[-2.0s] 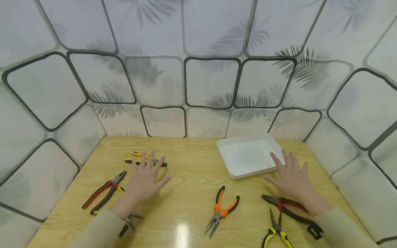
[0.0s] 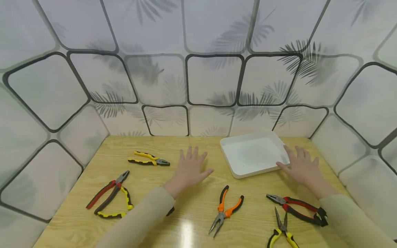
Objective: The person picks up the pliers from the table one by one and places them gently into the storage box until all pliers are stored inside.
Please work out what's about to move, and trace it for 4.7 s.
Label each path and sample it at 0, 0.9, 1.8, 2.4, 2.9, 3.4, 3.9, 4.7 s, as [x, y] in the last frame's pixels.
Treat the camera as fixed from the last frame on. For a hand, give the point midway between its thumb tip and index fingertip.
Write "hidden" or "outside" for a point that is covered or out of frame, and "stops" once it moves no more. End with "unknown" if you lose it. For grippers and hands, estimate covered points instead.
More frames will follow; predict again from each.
white plastic storage tray: [256, 154] [256, 154] [256, 154] [253, 154] [249, 153] [245, 154] [240, 154] [235, 153]
left hand: [210, 160] [224, 159] [230, 162] [228, 161] unknown
right hand: [280, 153] [285, 152] [284, 152] [282, 153] [278, 154] [273, 155] [270, 156] [264, 158]

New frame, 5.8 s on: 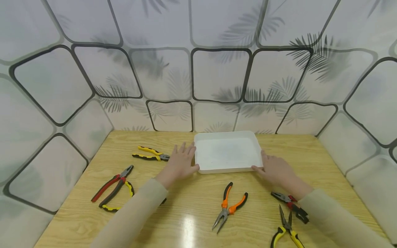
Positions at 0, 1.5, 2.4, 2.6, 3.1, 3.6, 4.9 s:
white plastic storage tray: [228, 152] [214, 154] stops
left hand: [198, 156] [182, 155] stops
right hand: [258, 160] [244, 164] [244, 166] [243, 166] [244, 167] [244, 167] [233, 183]

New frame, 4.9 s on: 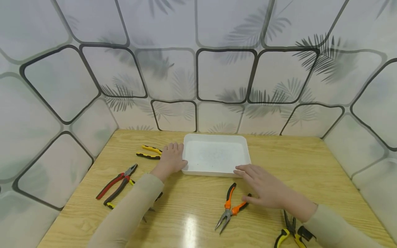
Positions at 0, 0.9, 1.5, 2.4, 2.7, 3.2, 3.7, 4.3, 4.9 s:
orange-handled needle-nose pliers: [231, 209] [231, 209] [231, 209] [231, 208] [231, 208] [232, 208] [234, 206] [235, 198] [233, 189]
right hand: [237, 184] [232, 197] [231, 205] [233, 204] [233, 204] [235, 204] [239, 202] [240, 195] [239, 186]

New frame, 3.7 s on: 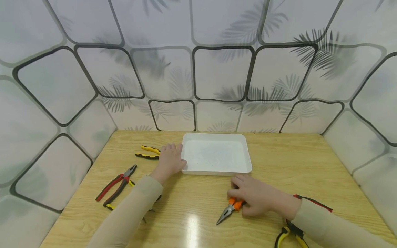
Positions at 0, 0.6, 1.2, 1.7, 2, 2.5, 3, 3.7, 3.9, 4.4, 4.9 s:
orange-handled needle-nose pliers: [234, 205] [234, 197] [233, 188] [231, 177] [230, 173] [228, 168] [228, 165] stops
right hand: [239, 201] [239, 194] [238, 185] [235, 175] [234, 171] [232, 168] [231, 164] stops

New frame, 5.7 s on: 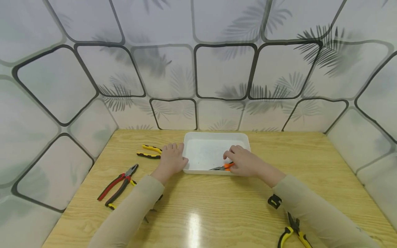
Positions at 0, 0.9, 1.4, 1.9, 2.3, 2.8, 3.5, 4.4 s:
right hand: [229, 163] [230, 164] [230, 164] [231, 165] [233, 165] [237, 166] [241, 169] [248, 174]

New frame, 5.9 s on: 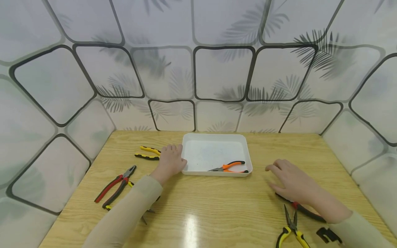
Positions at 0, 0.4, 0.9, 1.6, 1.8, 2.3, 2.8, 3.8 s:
right hand: [266, 177] [271, 179] [275, 183] [281, 189] [282, 191] [287, 195] [293, 196] [299, 200]

